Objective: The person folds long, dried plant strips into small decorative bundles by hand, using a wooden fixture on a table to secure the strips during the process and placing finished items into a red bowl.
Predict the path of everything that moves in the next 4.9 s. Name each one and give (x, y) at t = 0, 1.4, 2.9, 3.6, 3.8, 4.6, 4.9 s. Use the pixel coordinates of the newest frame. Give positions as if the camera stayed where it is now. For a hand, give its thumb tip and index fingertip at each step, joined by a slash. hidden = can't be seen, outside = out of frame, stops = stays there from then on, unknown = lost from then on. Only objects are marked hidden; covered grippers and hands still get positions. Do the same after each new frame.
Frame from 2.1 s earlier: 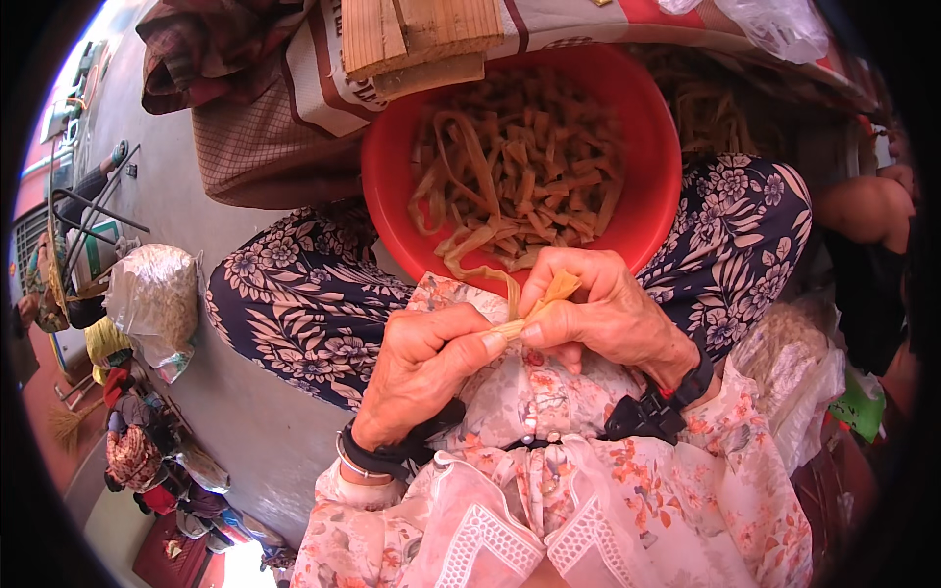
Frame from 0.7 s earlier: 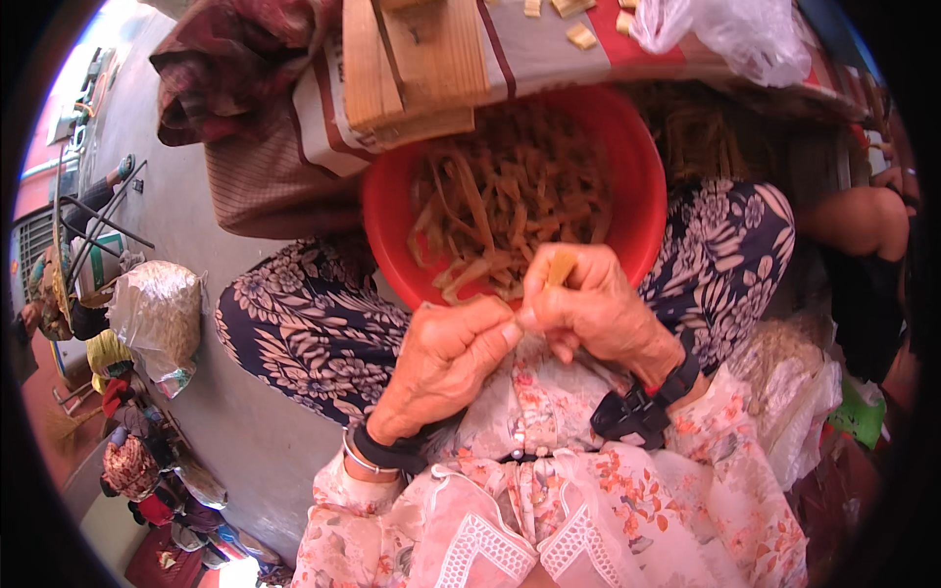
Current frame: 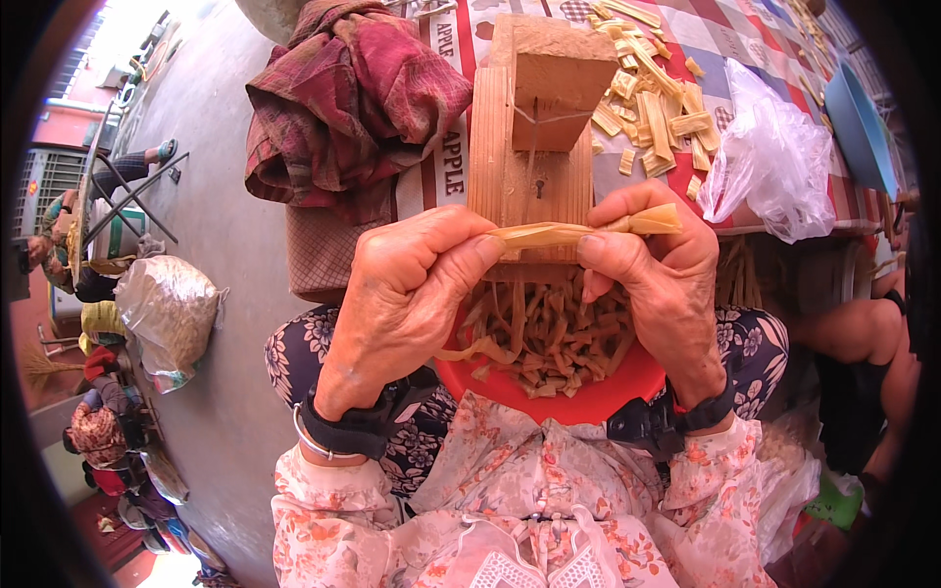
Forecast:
long pale yellow dried strip: (522, 237) (591, 393) (569, 344) (556, 385) (558, 398) (561, 377) (557, 371)
left hand: (494, 243)/(489, 245) (566, 399)/(573, 400) (560, 362)/(572, 369) (553, 379)/(562, 384) (565, 386)/(566, 391) (550, 383)/(563, 373) (544, 373)/(556, 369)
right hand: (589, 238)/(597, 224) (632, 376)/(632, 388) (554, 389)/(538, 349) (572, 401)/(572, 392) (577, 400)/(581, 394) (585, 364)/(582, 364) (586, 377)/(598, 373)

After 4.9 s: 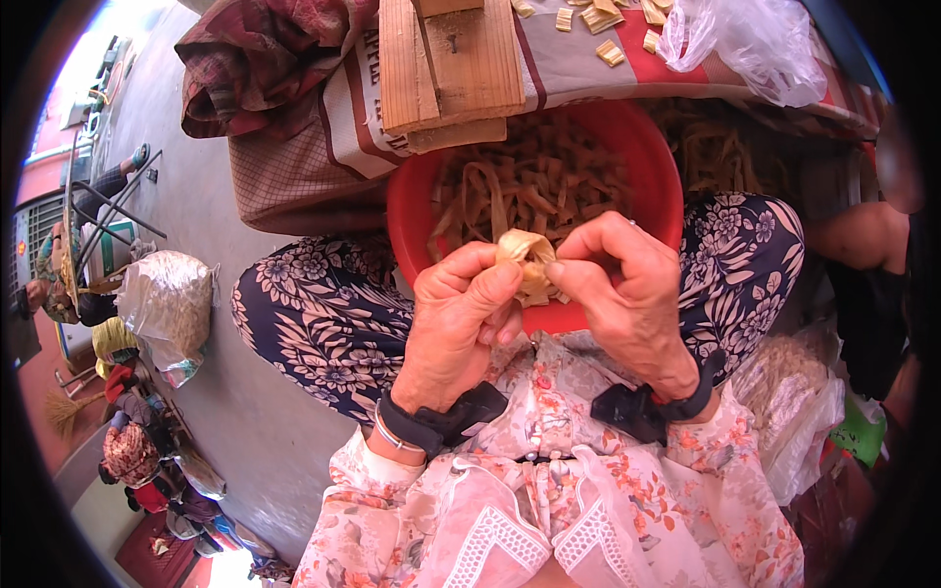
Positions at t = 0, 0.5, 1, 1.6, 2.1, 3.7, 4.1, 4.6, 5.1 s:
long pale yellow dried strip: (525, 260) (533, 287) (556, 283) (576, 298) (520, 340) (536, 298) (446, 65) (389, 146) (561, 288)
left hand: (508, 262)/(524, 257) (547, 303)/(545, 293) (547, 305)/(544, 298) (549, 318)/(554, 339) (504, 348)/(498, 365) (532, 315)/(530, 314) (412, 81)/(415, 87) (375, 151)/(399, 162) (534, 299)/(541, 290)
right hand: (563, 265)/(576, 258) (555, 289)/(571, 299) (586, 247)/(617, 267) (544, 346)/(558, 294) (534, 347)/(544, 323) (549, 287)/(562, 281) (507, 51)/(520, 41) (565, 146)/(564, 125) (593, 283)/(605, 274)

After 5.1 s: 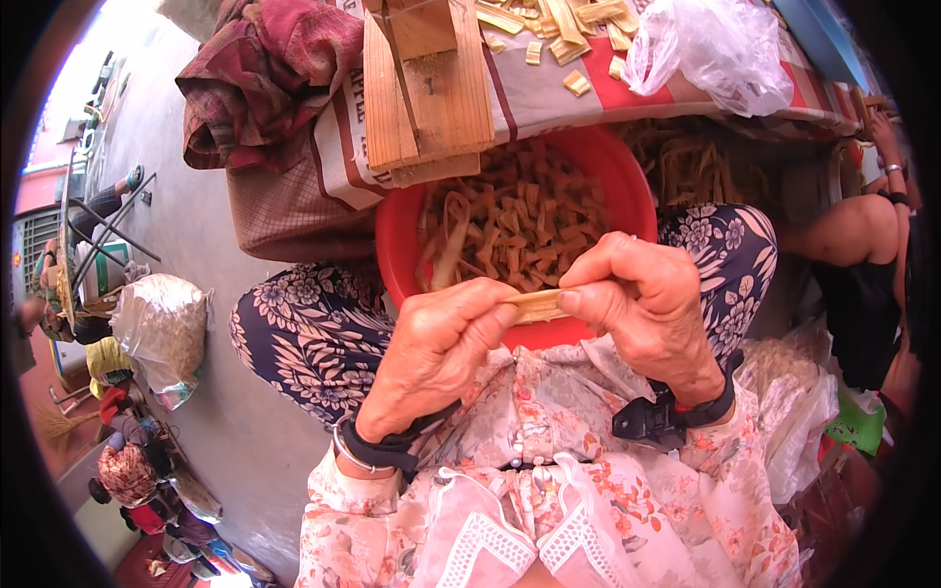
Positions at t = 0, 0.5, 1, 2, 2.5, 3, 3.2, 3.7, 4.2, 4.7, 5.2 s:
long pale yellow dried strip: (535, 306) (539, 344) (534, 283) (512, 253) (507, 264) (518, 310) (511, 331) (503, 288) (499, 292) (507, 301) (524, 314)
left hand: (511, 317)/(517, 308) (512, 348)/(525, 328) (480, 310)/(489, 322) (499, 283)/(519, 294) (499, 271)/(515, 273) (501, 300)/(511, 310) (508, 318)/(518, 325) (509, 298)/(513, 282) (483, 299)/(503, 280) (504, 312)/(517, 305) (511, 332)/(517, 319)
right hand: (563, 300)/(575, 291) (566, 324)/(540, 376) (630, 253)/(603, 258) (520, 290)/(509, 263) (526, 308)/(522, 303) (530, 320)/(534, 313) (537, 329)/(541, 320) (539, 289)/(540, 284) (536, 300)/(541, 282) (523, 328)/(544, 319) (555, 279)/(578, 285)

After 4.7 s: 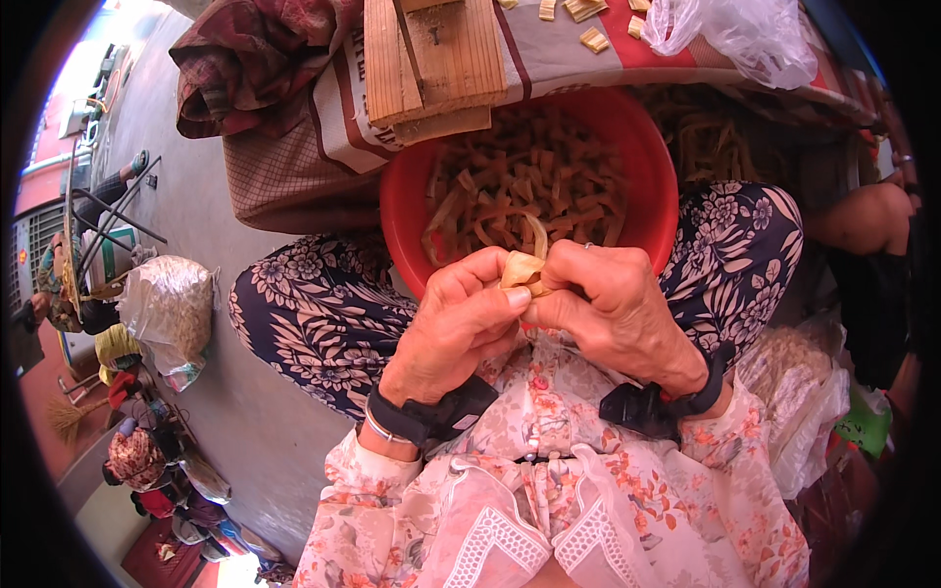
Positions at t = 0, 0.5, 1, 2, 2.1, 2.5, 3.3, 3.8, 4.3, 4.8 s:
long pale yellow dried strip: (522, 272) (541, 286) (559, 291) (516, 275) (521, 273) (539, 305) (443, 108) (382, 90) (498, 262) (549, 300)
short knotted strip piece: hidden hidden hidden hidden hidden hidden hidden (503, 43) (551, 197) hidden
left hand: (519, 283)/(533, 276) (527, 306)/(532, 292) (537, 301)/(544, 339) (561, 320)/(552, 321) (549, 314)/(549, 311) (527, 325)/(530, 344) (403, 137)/(404, 147) (368, 93)/(377, 120) (467, 274)/(492, 263) (519, 306)/(522, 288)
right hand: (540, 302)/(562, 293) (575, 248)/(600, 255) (539, 334)/(560, 296) (554, 266)/(558, 286) (548, 253)/(549, 276) (533, 348)/(537, 310) (514, 92)/(536, 86) (506, 61)/(523, 62) (580, 180)/(580, 166) (584, 286)/(588, 326)

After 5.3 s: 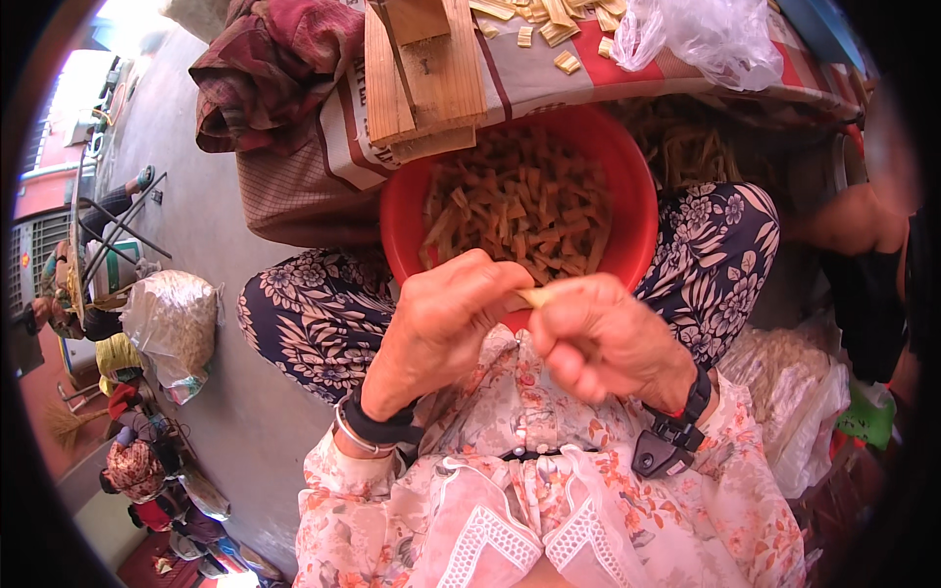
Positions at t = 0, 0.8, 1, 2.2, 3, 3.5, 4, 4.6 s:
long pale yellow dried strip: (534, 297) (522, 231) (514, 246) (511, 274) (506, 265) (512, 279) (528, 280) (551, 293)
left hand: (511, 303)/(521, 283) (516, 274)/(521, 273) (506, 262)/(530, 271) (510, 280)/(512, 280) (496, 279)/(509, 260) (514, 289)/(524, 290) (519, 297)/(522, 307) (523, 310)/(526, 342)
right hand: (560, 299)/(545, 345) (533, 262)/(510, 236) (531, 296)/(514, 263) (540, 272)/(538, 259) (536, 275)/(547, 265) (539, 286)/(559, 287) (549, 253)/(575, 280) (532, 339)/(542, 277)

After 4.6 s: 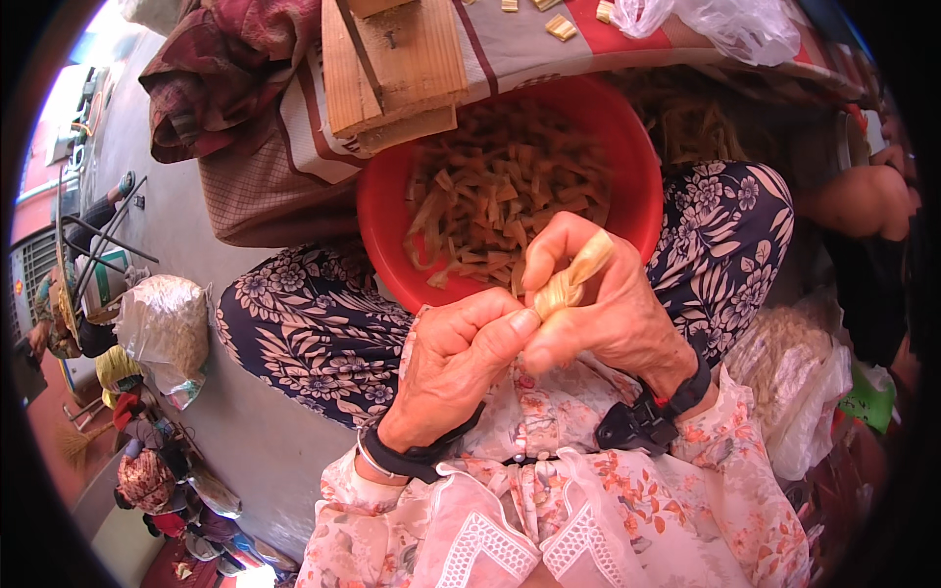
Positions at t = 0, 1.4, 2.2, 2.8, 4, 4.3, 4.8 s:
long pale yellow dried strip: (554, 295) (532, 298) (512, 301) (398, 107) (350, 223) (403, 251) (430, 306)
short knotted strip piece: hidden hidden hidden hidden (523, 83) (513, 234) (518, 287)
left hand: (522, 315)/(527, 349) (545, 318)/(539, 329) (496, 315)/(493, 318) (364, 121)/(367, 125) (318, 143)/(325, 162) (458, 251)/(462, 239) (464, 315)/(479, 304)
right hand: (534, 352)/(544, 279) (532, 266)/(546, 289) (534, 276)/(546, 276) (453, 87)/(469, 72) (520, 93)/(528, 87) (476, 251)/(493, 253) (493, 304)/(503, 346)

